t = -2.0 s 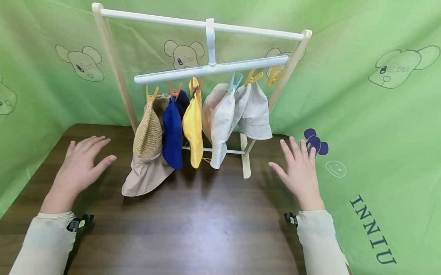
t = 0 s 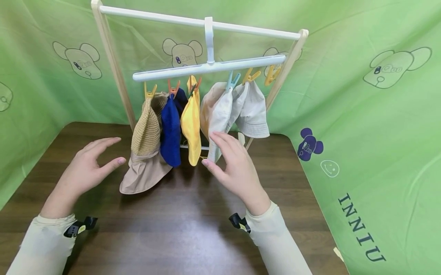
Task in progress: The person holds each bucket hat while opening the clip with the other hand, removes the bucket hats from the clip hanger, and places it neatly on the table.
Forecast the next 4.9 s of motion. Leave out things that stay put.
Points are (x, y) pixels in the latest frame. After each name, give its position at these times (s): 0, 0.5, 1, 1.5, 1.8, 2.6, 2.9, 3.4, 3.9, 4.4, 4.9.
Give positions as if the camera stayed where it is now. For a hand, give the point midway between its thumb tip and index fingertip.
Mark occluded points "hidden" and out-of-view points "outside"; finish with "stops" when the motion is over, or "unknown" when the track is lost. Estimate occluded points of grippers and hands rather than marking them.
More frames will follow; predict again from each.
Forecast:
right hand: (218, 147) (192, 153) (175, 154) (171, 156) (171, 157) (167, 155) (164, 154) (161, 152) (158, 148) (156, 142) (157, 138)

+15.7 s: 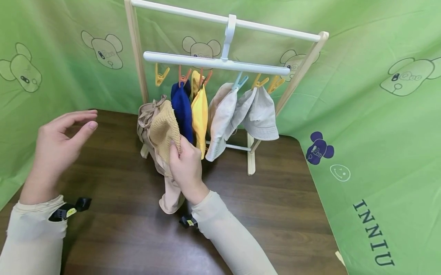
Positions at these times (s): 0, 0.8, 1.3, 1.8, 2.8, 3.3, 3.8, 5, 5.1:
tan woven hat with beige brim: (162, 148) (142, 159) (132, 159) (121, 159) (109, 151) (82, 162) (89, 166) stops
left hand: (108, 119) (88, 121) (84, 115) (86, 117) (69, 124) (67, 124) (81, 128) (98, 132) (98, 132)
right hand: (183, 142) (163, 143) (150, 149) (137, 153) (96, 153) (79, 159) (91, 164) (132, 152) (136, 150)

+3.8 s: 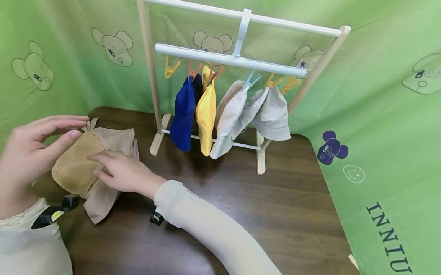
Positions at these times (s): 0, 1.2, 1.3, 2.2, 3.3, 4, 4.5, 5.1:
left hand: (93, 129) (109, 133) (109, 133) (124, 135) (157, 135) (189, 88) (198, 75) (204, 68)
right hand: (102, 164) (143, 153) (147, 151) (188, 146) (203, 145) (203, 146) (203, 147) (200, 143)

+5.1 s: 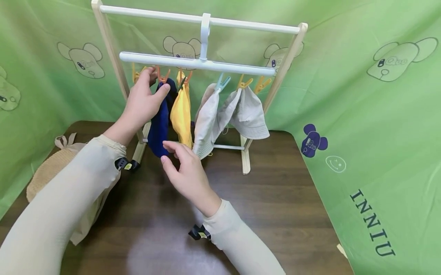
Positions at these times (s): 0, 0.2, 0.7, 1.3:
left hand: (174, 75) (178, 76) (181, 73) (184, 73)
right hand: (175, 150) (173, 148) (175, 145) (178, 142)

